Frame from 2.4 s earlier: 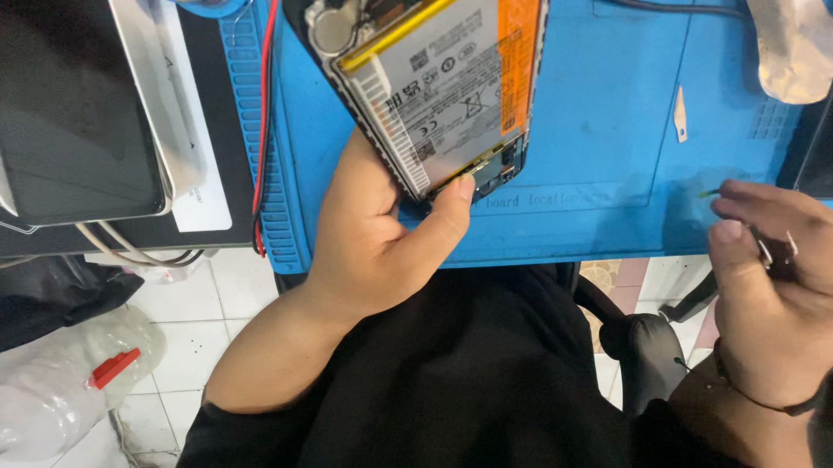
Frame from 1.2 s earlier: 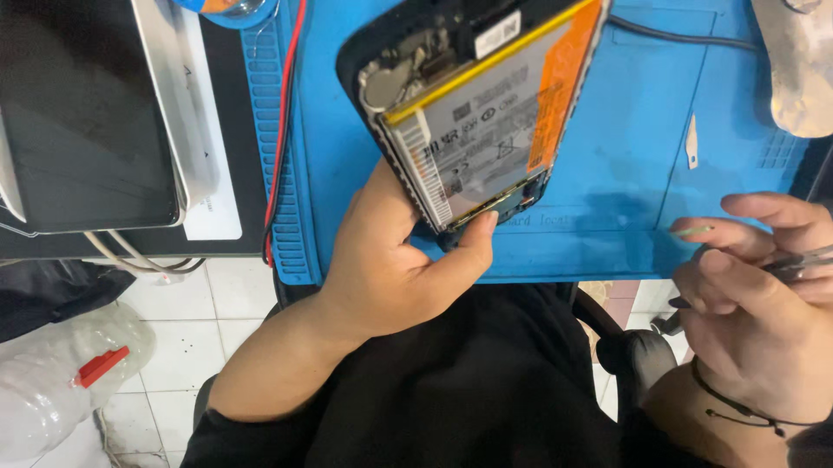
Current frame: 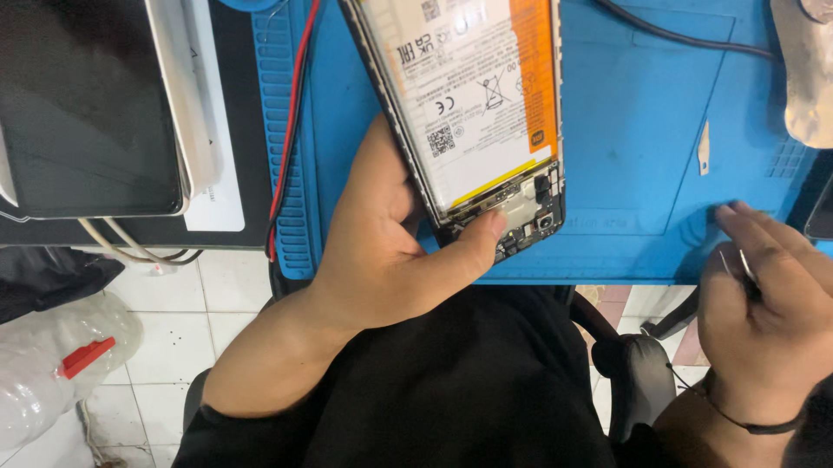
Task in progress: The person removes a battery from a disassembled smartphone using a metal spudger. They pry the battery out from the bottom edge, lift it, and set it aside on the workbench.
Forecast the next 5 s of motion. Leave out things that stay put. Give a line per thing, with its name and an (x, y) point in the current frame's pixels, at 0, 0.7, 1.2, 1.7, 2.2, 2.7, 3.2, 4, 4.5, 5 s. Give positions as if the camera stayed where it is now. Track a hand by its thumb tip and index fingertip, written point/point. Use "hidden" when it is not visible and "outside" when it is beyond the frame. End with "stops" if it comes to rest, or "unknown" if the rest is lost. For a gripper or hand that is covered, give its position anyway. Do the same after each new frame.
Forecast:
opened smartphone with exposed battery: (469, 91) (486, 104) (430, 95) (433, 95) (434, 96) (450, 106) (448, 111) (447, 83) (523, 138) (639, 247)
curved metal tweezers: (742, 270) (813, 280) outside (798, 275) (711, 272) (757, 277) (788, 276) (823, 246) (768, 223) (659, 174)
thin green adhesive strip: hidden (749, 215) (785, 240) (774, 228) (746, 224) (722, 222) (733, 210) (750, 192) stops
left hand: (496, 229)/(460, 94) (495, 239)/(472, 132) (479, 240)/(464, 140) (483, 237)/(470, 147) (478, 240)/(459, 138) (481, 242)/(470, 163) (484, 241)/(470, 155) (478, 229)/(447, 105) (495, 236)/(492, 197) (555, 250)/(558, 204)
right hand: (733, 264)/(724, 226) (758, 261)/(768, 246) (776, 279)/(805, 269) (757, 236)/(798, 243) (708, 255)/(718, 234) (729, 255)/(738, 246) (746, 246)/(792, 233) (754, 226)/(767, 226) (736, 242)/(756, 203) (646, 194)/(673, 166)

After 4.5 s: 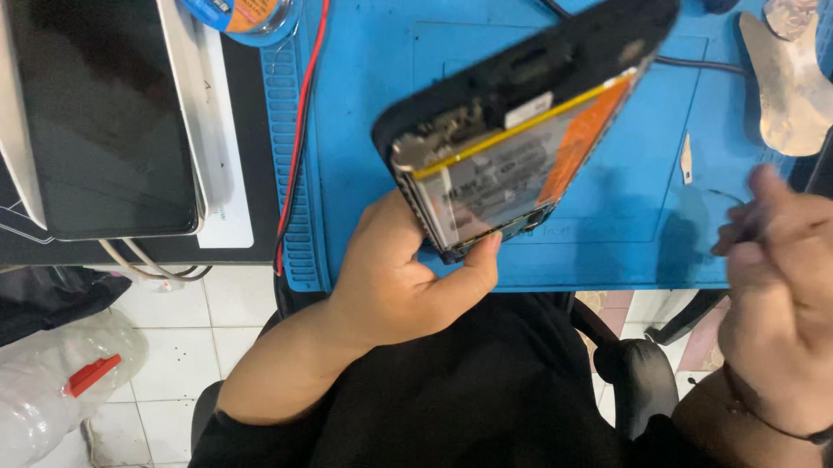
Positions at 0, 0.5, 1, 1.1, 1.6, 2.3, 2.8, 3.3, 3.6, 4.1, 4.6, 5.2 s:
opened smartphone with exposed battery: (514, 153) (625, 254) (639, 302) (645, 296) (734, 393) outside outside outside outside outside outside outside
curved metal tweezers: (752, 227) (647, 183) (643, 199) stops
left hand: (492, 246)/(487, 209) (548, 259)/(548, 215) (551, 275)/(552, 227) (561, 277)/(566, 225) (624, 325)/outside unknown
right hand: (724, 246)/(740, 209) (635, 202)/(660, 176) (636, 252)/(614, 218) (636, 220)/(607, 197) (666, 227)/(610, 240) (716, 234)/(642, 244) (723, 250)/(647, 262) (728, 264)/(655, 281) (724, 269)/(667, 274) (711, 310)/(742, 243) (665, 324)/(751, 288) (769, 372)/(789, 263)

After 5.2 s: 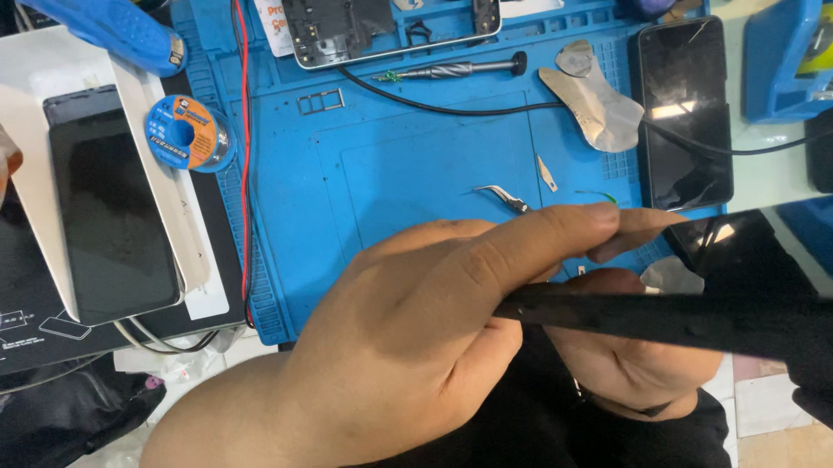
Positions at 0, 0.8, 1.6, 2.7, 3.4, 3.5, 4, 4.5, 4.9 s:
opened smartphone with exposed battery: (709, 299) (589, 158) (354, 208) (296, 221) (290, 213) (289, 214) (330, 216) (362, 206) (379, 197)
curved metal tweezers: (515, 204) (515, 204) (515, 204) (515, 204) (525, 208) (526, 207) (586, 166) (598, 140) (604, 119)
left hand: (499, 313)/(573, 229) (496, 294)/(504, 179) (368, 255)/(367, 205) (328, 264)/(303, 206) (316, 249)/(300, 206) (317, 250)/(303, 207) (350, 252)/(344, 210) (374, 250)/(369, 197) (382, 246)/(389, 196)
right hand: (635, 320)/(627, 231) (511, 270)/(530, 260) (405, 97)/(442, 114) (646, 215)/(660, 207) (527, 236)/(535, 205) (529, 231)/(534, 207) (591, 194)/(606, 179) (633, 167)/(639, 165) (616, 150)/(626, 150)

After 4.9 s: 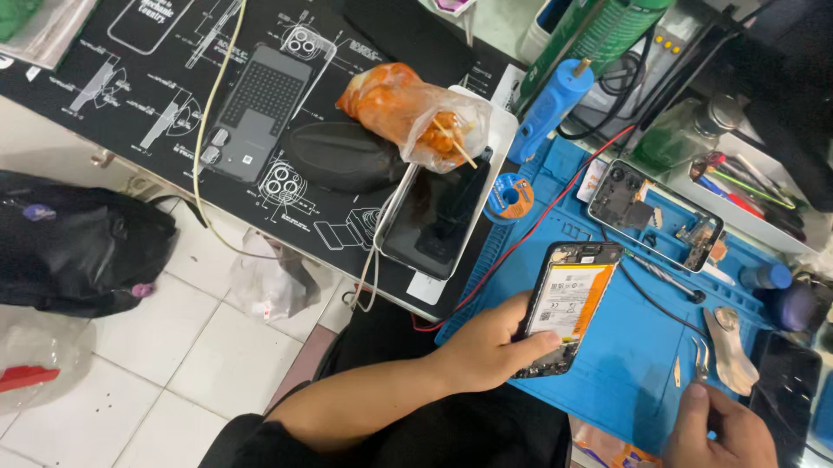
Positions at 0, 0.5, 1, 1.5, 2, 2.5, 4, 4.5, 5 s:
opened smartphone with exposed battery: (568, 308) (481, 283) (469, 269) (496, 291) (518, 305) (524, 305) hidden (603, 315) (519, 311)
curved metal tweezers: (700, 364) (699, 387) stops
white phone stand: hidden hidden hidden hidden outside outside outside (393, 58) (739, 265)
left hand: (554, 340)/(566, 311) (476, 320)/(488, 283) (466, 307)/(473, 255) (494, 324)/(502, 294) (518, 334)/(528, 303) (521, 336)/(531, 307) (565, 312)/(572, 294) (575, 345)/(585, 320) (511, 359)/(527, 316)
right hand: (695, 391)/(698, 396) (619, 364)/(630, 364) (612, 365)/(624, 366) (611, 367)/(624, 367) (614, 368)/(624, 370) (617, 367)/(626, 369) outside unknown

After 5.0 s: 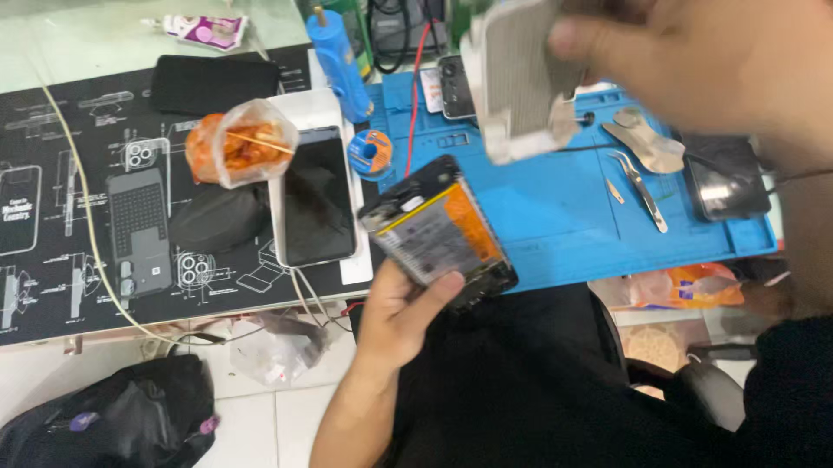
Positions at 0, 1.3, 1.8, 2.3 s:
opened smartphone with exposed battery: (437, 237) (510, 171) (529, 169) (524, 170)
white phone stand: (523, 78) (465, 190) stops
left hand: (456, 278)/(448, 235) (481, 220)/(467, 170) (499, 233)/(484, 186) (475, 248)/(458, 222)
right hand: (564, 64)/(552, 21) (521, 216)/(514, 176) (601, 170)/(599, 130) (396, 149)/(382, 117)

